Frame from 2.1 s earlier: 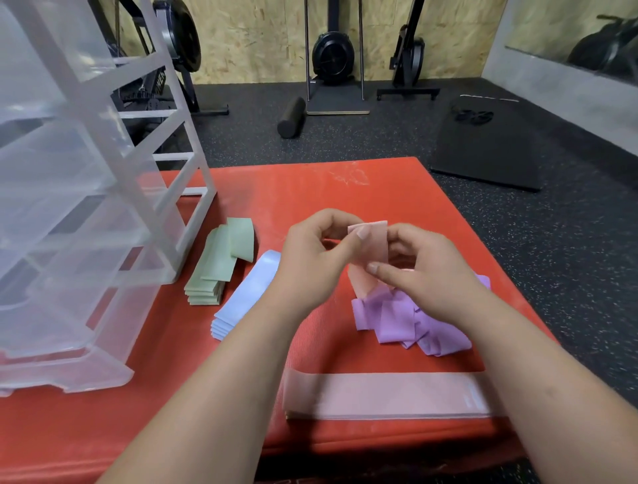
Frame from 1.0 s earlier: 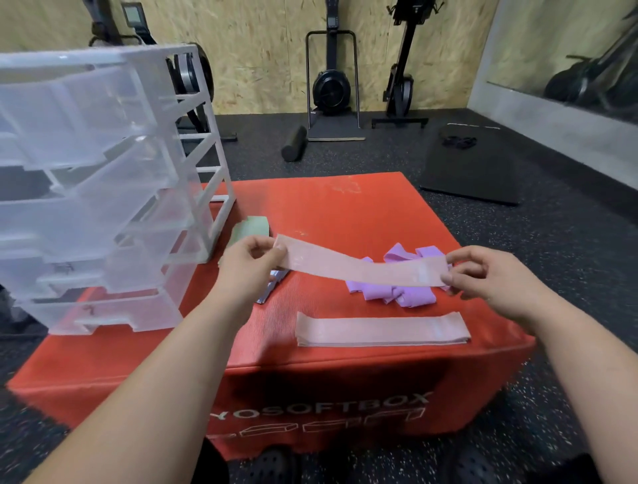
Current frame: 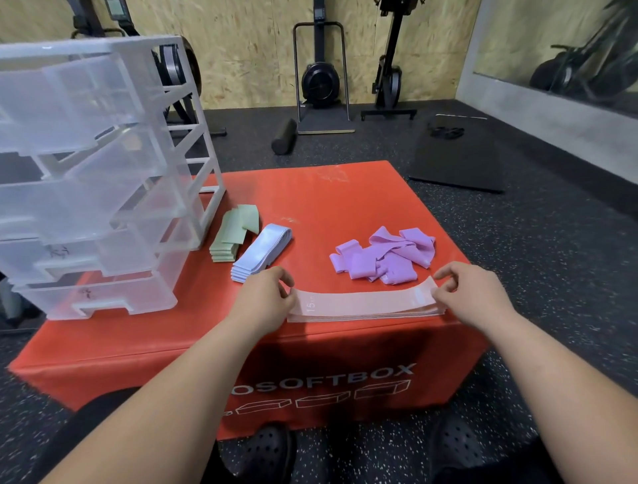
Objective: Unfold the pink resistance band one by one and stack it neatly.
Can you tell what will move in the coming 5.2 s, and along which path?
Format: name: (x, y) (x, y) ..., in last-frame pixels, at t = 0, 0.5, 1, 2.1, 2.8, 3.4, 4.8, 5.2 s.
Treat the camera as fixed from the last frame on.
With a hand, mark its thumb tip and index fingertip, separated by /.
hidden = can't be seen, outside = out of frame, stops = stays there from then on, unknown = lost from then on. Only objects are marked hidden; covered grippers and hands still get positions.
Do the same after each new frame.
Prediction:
stack of pink resistance bands: (367, 315) (367, 315) (367, 315) (374, 308) (359, 306) (328, 297) (322, 308) (315, 301)
left hand: (291, 292)/(292, 287) (309, 322)/(310, 283) (311, 320)/(316, 287) (327, 320)/(331, 300) (370, 251)/(367, 266) (307, 277)/(302, 269) (293, 305)/(291, 302) (288, 306)/(296, 271)
right hand: (439, 294)/(436, 285) (430, 325)/(419, 291) (429, 320)/(418, 294) (437, 307)/(439, 310) (362, 273)/(372, 253) (348, 318)/(341, 267) (336, 306)/(348, 293) (330, 295)/(326, 285)

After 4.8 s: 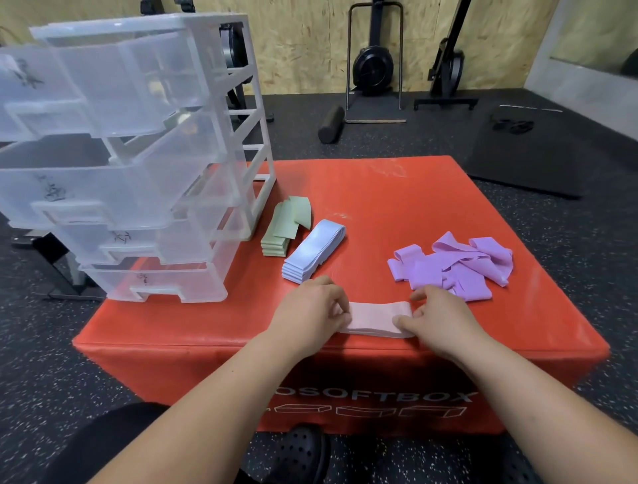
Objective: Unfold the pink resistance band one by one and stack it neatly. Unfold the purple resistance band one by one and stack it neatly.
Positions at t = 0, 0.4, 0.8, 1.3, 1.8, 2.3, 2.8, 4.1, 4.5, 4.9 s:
stack of pink resistance bands: (377, 318) (370, 311) (359, 292) (344, 275) (349, 272) (358, 264) (332, 279) stops
purple resistance band: hidden hidden hidden hidden hidden hidden (468, 246) (476, 242) (457, 261) (460, 257)
left hand: (349, 314)/(347, 311) (344, 314)/(355, 276) (342, 305)/(343, 290) (331, 282)/(328, 262) (336, 278)/(333, 282) (361, 270)/(362, 262) (415, 268)/(415, 255) (455, 243)/(453, 227) (441, 236)/(438, 225) (438, 229)/(439, 223)
right hand: (396, 320)/(409, 306) (394, 310)/(390, 298) (382, 275)/(374, 257) (361, 259)/(355, 241) (354, 259)/(352, 247) (433, 284)/(429, 258) (485, 243)/(484, 245) (503, 213)/(503, 209) (460, 252)/(460, 243) (468, 234)/(466, 229)

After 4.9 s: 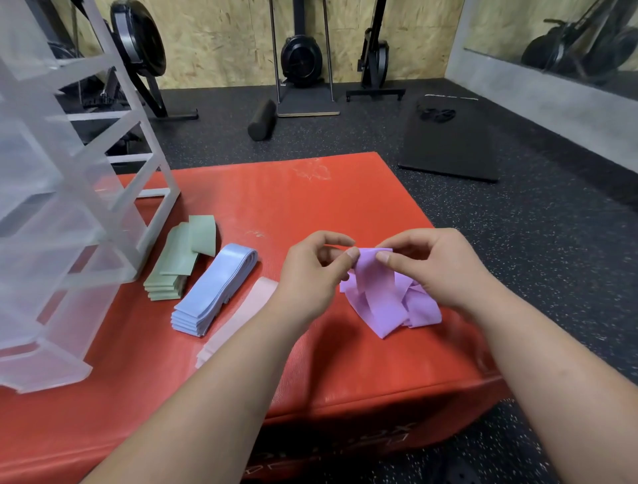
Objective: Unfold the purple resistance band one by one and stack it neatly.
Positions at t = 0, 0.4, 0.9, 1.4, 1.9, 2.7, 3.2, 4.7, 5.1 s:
purple resistance band: (377, 285) (386, 283) (386, 279) (383, 278) (378, 297) (404, 339) (398, 350) stops
left hand: (351, 253)/(351, 245) (357, 255)/(356, 244) (357, 247)/(356, 234) (380, 243)/(385, 245) (287, 251)/(297, 253) (310, 332)/(304, 322) (330, 303)/(325, 287) (342, 245)/(345, 239) (345, 233)/(345, 229)
right hand: (382, 258)/(379, 251) (394, 250)/(391, 242) (399, 242)/(393, 235) (401, 248)/(406, 226) (439, 349)/(452, 350) (493, 343)/(488, 318) (445, 295)/(440, 279) (376, 245)/(363, 226) (354, 246)/(354, 238)

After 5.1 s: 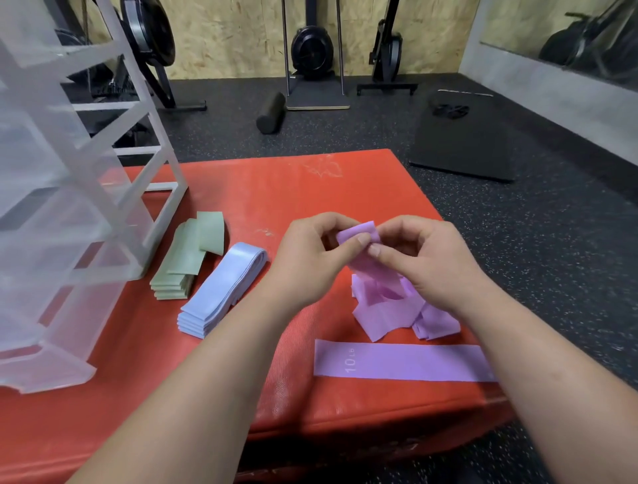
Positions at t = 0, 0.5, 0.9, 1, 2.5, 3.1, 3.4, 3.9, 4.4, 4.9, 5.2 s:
purple resistance band: (373, 261) (350, 225) (338, 251) (338, 247) (421, 347) (424, 360) (422, 360) (423, 363) (417, 363) stops
purple resistance band: hidden hidden hidden hidden (405, 301) (405, 301) (405, 301) (405, 301) (405, 301) (398, 297) (413, 261)
left hand: (363, 237)/(363, 233) (307, 191)/(310, 190) (274, 203)/(278, 200) (270, 199)/(274, 198) (314, 330)/(309, 322) (325, 342)/(322, 331) (326, 341)/(323, 324) (336, 378)/(347, 339) (361, 328)/(364, 298) (372, 297)/(374, 278) (372, 276)/(368, 256)
right hand: (372, 252)/(372, 243) (393, 269)/(391, 265) (404, 292)/(402, 284) (399, 291)/(403, 287) (517, 345)/(521, 331) (510, 352)/(515, 340) (506, 357)/(509, 344) (507, 390)/(498, 359) (453, 310)/(446, 291) (406, 291)/(400, 283) (418, 237)/(417, 237)

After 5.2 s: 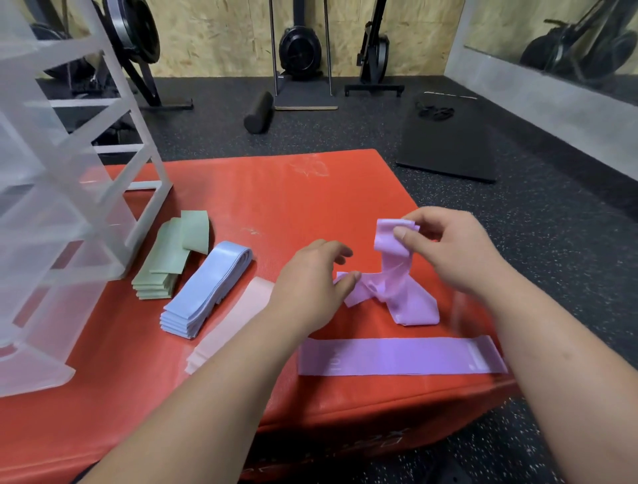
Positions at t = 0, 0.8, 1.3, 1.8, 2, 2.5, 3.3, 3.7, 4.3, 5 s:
purple resistance band: (394, 257) (380, 284) (364, 285) (372, 281) (388, 285) (371, 285) (382, 257) (371, 250) (373, 255) (374, 262)
left hand: (355, 273)/(351, 253) (368, 262)/(367, 225) (332, 229)/(338, 231) (324, 233)/(322, 225) (347, 241)/(348, 231) (355, 246)/(360, 243) (372, 262)/(367, 267) (351, 252)/(352, 253) (358, 257)/(339, 250) (328, 258)/(325, 264)
right hand: (398, 234)/(397, 234) (390, 228)/(389, 255) (374, 250)/(364, 268) (384, 249)/(383, 249) (391, 243)/(389, 245) (379, 245)/(381, 242) (397, 221)/(396, 221) (397, 224)/(401, 226) (397, 229)/(416, 218) (407, 247)/(427, 232)

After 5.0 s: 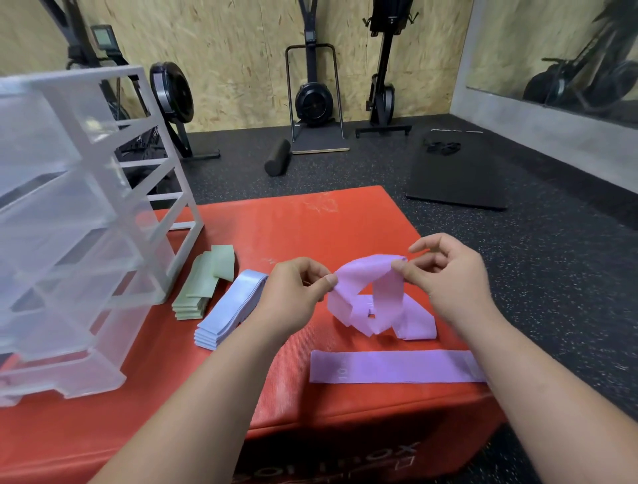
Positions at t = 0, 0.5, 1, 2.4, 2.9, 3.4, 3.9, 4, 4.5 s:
purple resistance band: (369, 279) (369, 312) (361, 284) (398, 358) (401, 364) stops
purple resistance band: (415, 319) (415, 319) (415, 319) (415, 319) (415, 319) (415, 319) (415, 319) (415, 319) (404, 302)
left hand: (332, 278)/(329, 283) (341, 283)/(348, 266) (337, 249)/(336, 239) (313, 334)/(309, 330) (317, 348)/(321, 338) (340, 377)/(341, 342) (345, 362)/(349, 330) (350, 346)/(353, 319) (357, 308)/(357, 304)
right hand: (396, 266)/(411, 253) (362, 286)/(350, 262) (369, 315)/(374, 298) (492, 367)/(484, 340) (493, 377)/(478, 347) (484, 396)/(461, 353) (463, 363)/(451, 333) (441, 344)/(434, 322) (435, 297)/(427, 282)

